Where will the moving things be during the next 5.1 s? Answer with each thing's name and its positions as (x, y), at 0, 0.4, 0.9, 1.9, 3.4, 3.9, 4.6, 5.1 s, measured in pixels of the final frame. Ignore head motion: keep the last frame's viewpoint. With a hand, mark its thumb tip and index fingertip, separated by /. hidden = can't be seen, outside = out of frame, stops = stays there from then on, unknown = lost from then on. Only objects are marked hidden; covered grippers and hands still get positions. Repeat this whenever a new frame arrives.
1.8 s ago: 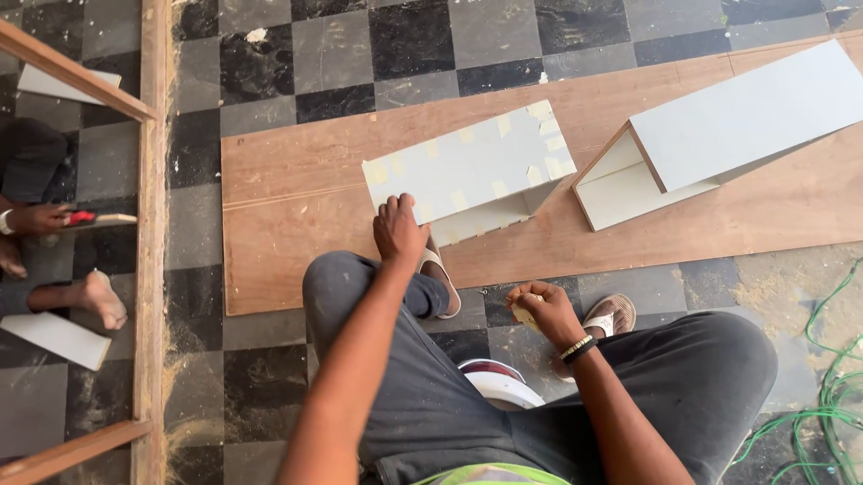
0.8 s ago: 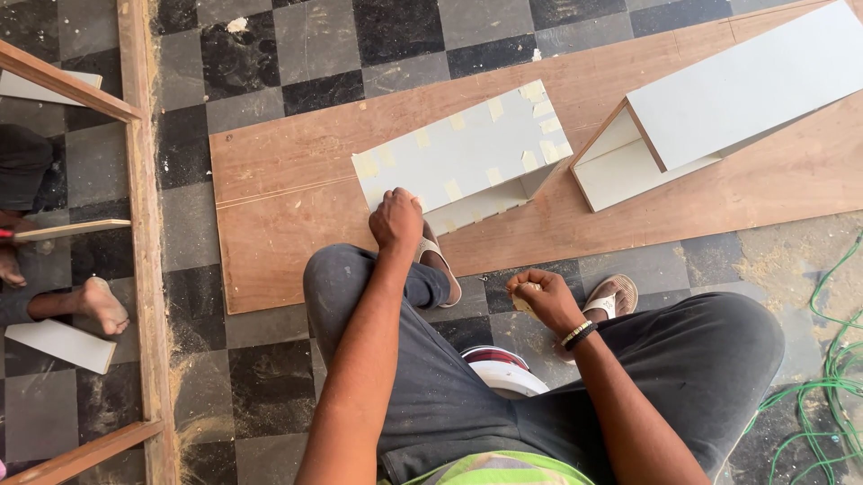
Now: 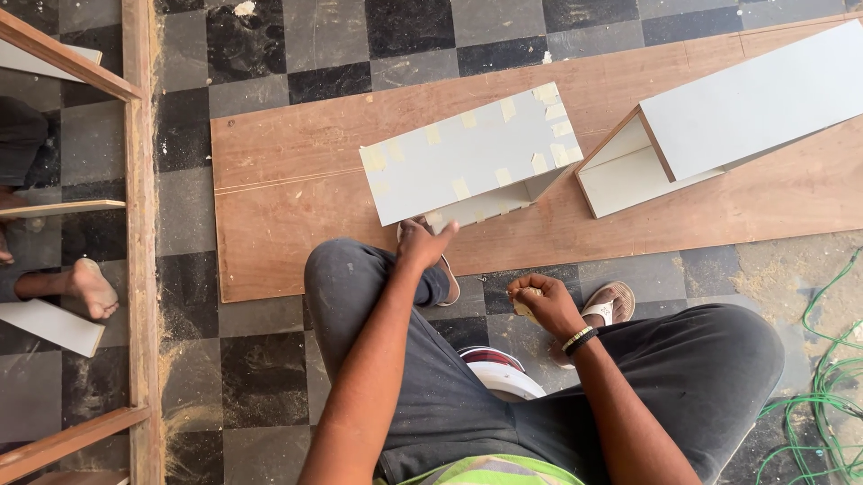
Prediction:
crumpled wad of masking tape: (523, 304) (522, 303) (528, 296) (558, 283) (545, 271) stops
left hand: (458, 227)/(417, 225) (434, 217)/(434, 221) (483, 250)/(476, 247) (552, 299)/(544, 283) (462, 202)/(458, 174) (458, 195)/(452, 181) (456, 187)/(450, 190) (487, 238)/(461, 199)
right hand: (516, 293)/(511, 294) (513, 292)/(509, 294) (524, 275)/(517, 274) (588, 254)/(561, 263) (545, 259)/(539, 259) stops

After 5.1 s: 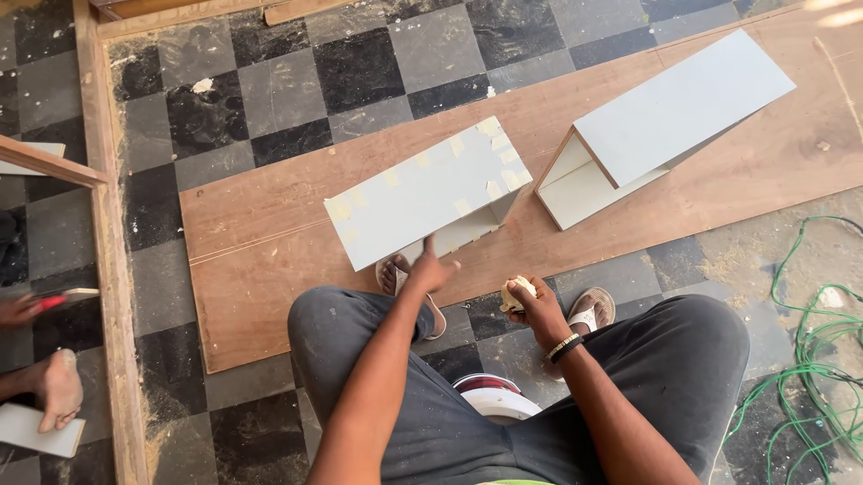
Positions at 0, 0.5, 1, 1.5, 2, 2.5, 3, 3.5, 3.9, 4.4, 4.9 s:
crumpled wad of masking tape: (516, 294) (541, 276) (519, 285) (504, 289) (522, 279) (507, 283) (505, 282) (503, 277) (501, 282) (523, 264) (521, 278)
left hand: (460, 266)/(430, 232) (506, 309)/(498, 309) (506, 289)/(502, 294) (500, 270)/(497, 274) (484, 260)/(478, 247) (452, 219)/(453, 197) (455, 198)/(455, 196) (449, 206)/(437, 207) (474, 249)/(454, 218) (513, 283)/(499, 285) (522, 279)/(503, 277)
right hand: (512, 282)/(509, 284) (539, 265)/(539, 258) (508, 288)/(514, 268) (504, 287)/(498, 284) (532, 269)/(517, 269) (517, 271)/(500, 267) (514, 271)/(497, 269) (513, 270)/(496, 268) (509, 271)/(493, 270) (519, 266)/(525, 246) (522, 270)/(517, 260)

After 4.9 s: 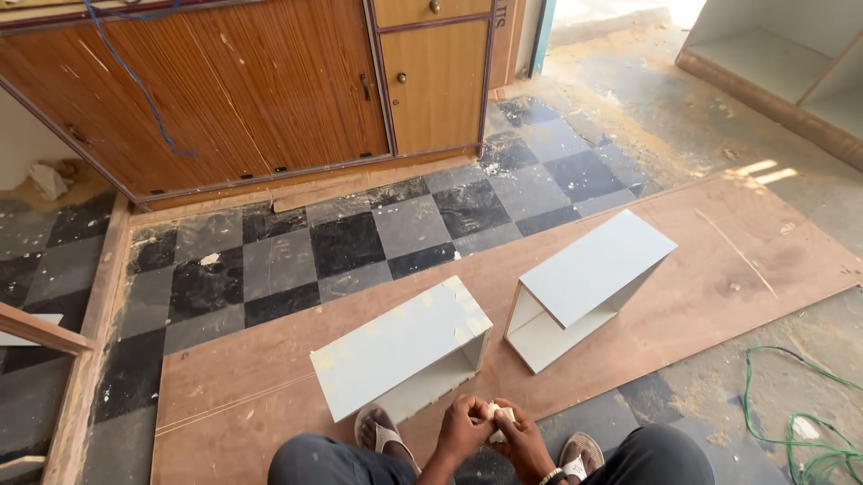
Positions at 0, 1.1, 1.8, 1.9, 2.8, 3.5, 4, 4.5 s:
white open box with masking tape strips: (402, 353) (402, 353) (402, 353) (402, 353) (398, 369) (384, 364) stops
crumpled wad of masking tape: (499, 419) (485, 453) (408, 349) (404, 352) (403, 371) stops
left hand: (499, 419)/(481, 418) (490, 435)/(497, 423) (408, 327)/(409, 330) (408, 330)/(408, 333) (410, 350)/(411, 354) stops
right hand: (499, 410)/(494, 400) (499, 425)/(486, 428) (508, 369)/(516, 366) (499, 343)/(510, 337) (472, 392)/(469, 381) (472, 390)/(473, 386) (477, 400)/(489, 405) (478, 440)/(484, 448)

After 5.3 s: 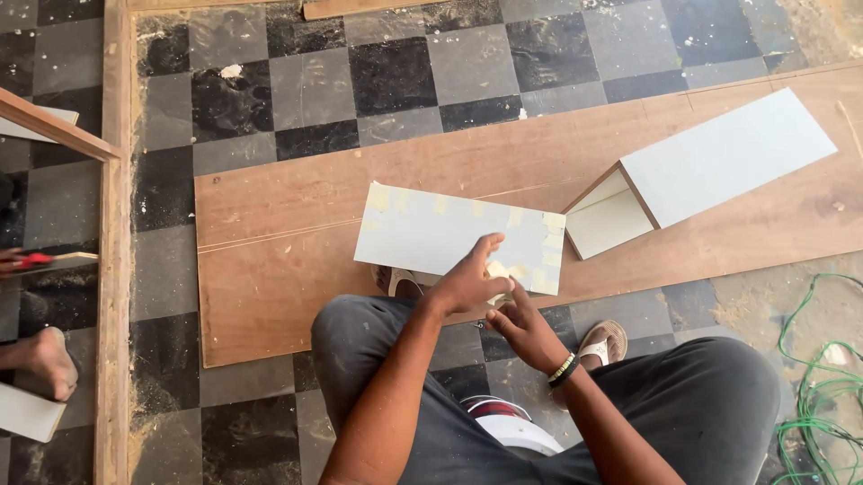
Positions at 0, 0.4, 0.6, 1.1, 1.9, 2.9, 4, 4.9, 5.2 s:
crumpled wad of masking tape: (498, 280) (489, 266) (466, 252) (472, 256) (474, 259) (476, 261) (493, 273) (505, 292) (509, 286)
left hand: (510, 281)/(500, 236) (505, 263)/(504, 256) (471, 218)/(472, 234) (474, 218)/(479, 242) (479, 222)/(482, 241) (482, 223)/(485, 240) (503, 242)/(502, 258) (523, 275)/(523, 274) (529, 310)/(525, 281)
right hand: (488, 315)/(494, 284) (494, 332)/(503, 287) (527, 300)/(524, 286) (533, 270)/(535, 263) (535, 269)/(539, 268) (537, 263)/(539, 264) (513, 328)/(518, 318) (522, 292)/(523, 298) (519, 290)/(520, 292)

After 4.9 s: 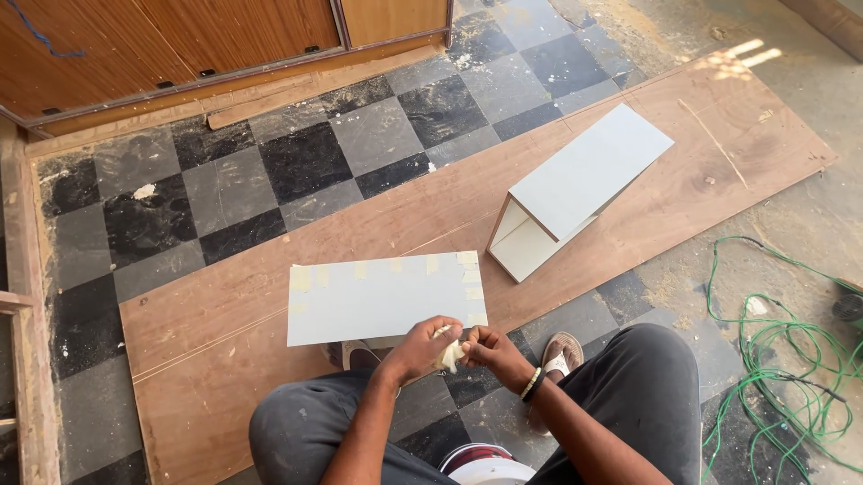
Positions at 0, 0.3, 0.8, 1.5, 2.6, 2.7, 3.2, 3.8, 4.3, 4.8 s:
crumpled wad of masking tape: (449, 349) (450, 343) (432, 329) (431, 320) (433, 323) (431, 323) (430, 323) (432, 324) stops
left hand: (459, 329)/(462, 327) (474, 361)/(465, 333) (448, 316)/(447, 320) (454, 313)/(440, 307) (452, 311)/(442, 310) (451, 312)/(442, 310) (451, 312)/(441, 311) (452, 312)/(442, 311) (452, 312)/(442, 311) (451, 323)/(444, 316)
right hand: (466, 344)/(469, 349) (463, 342)/(465, 344) (478, 333)/(482, 316) (482, 337)/(480, 319) (486, 325)/(490, 323) (493, 326)/(497, 324) (483, 323)/(501, 310) (492, 318)/(494, 329) (499, 317)/(493, 327) (540, 297)/(529, 297)

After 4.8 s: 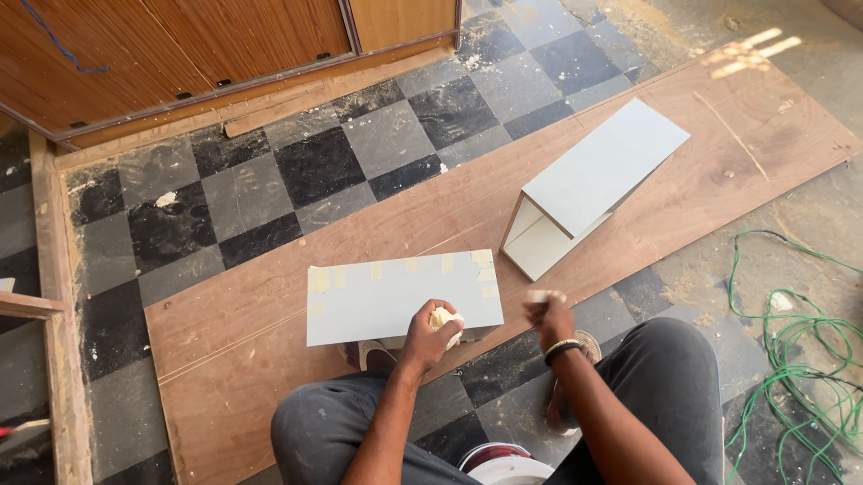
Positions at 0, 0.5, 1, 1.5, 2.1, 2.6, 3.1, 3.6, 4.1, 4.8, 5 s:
crumpled wad of masking tape: (446, 325) (452, 332) (420, 319) (432, 320) (434, 318) (435, 312) (439, 316) (400, 360) (423, 342) (440, 338) (443, 323)
left hand: (462, 320)/(454, 314) (466, 334)/(475, 313) (436, 297)/(433, 306) (444, 301)/(441, 306) (451, 302)/(448, 309) (452, 295)/(450, 303) (453, 297)/(451, 304) (417, 342)/(412, 347) (444, 331)/(435, 338) (445, 320)/(434, 294) (452, 306)/(454, 298)
right hand: (552, 293)/(540, 294) (471, 329)/(465, 323) (496, 292)/(510, 263) (486, 301)/(493, 273) (491, 295)/(488, 279) (491, 291)/(495, 289) (484, 294)/(491, 286) (491, 299)/(495, 299) (511, 286)/(509, 292) (486, 277)/(486, 270) (460, 311)/(454, 305)

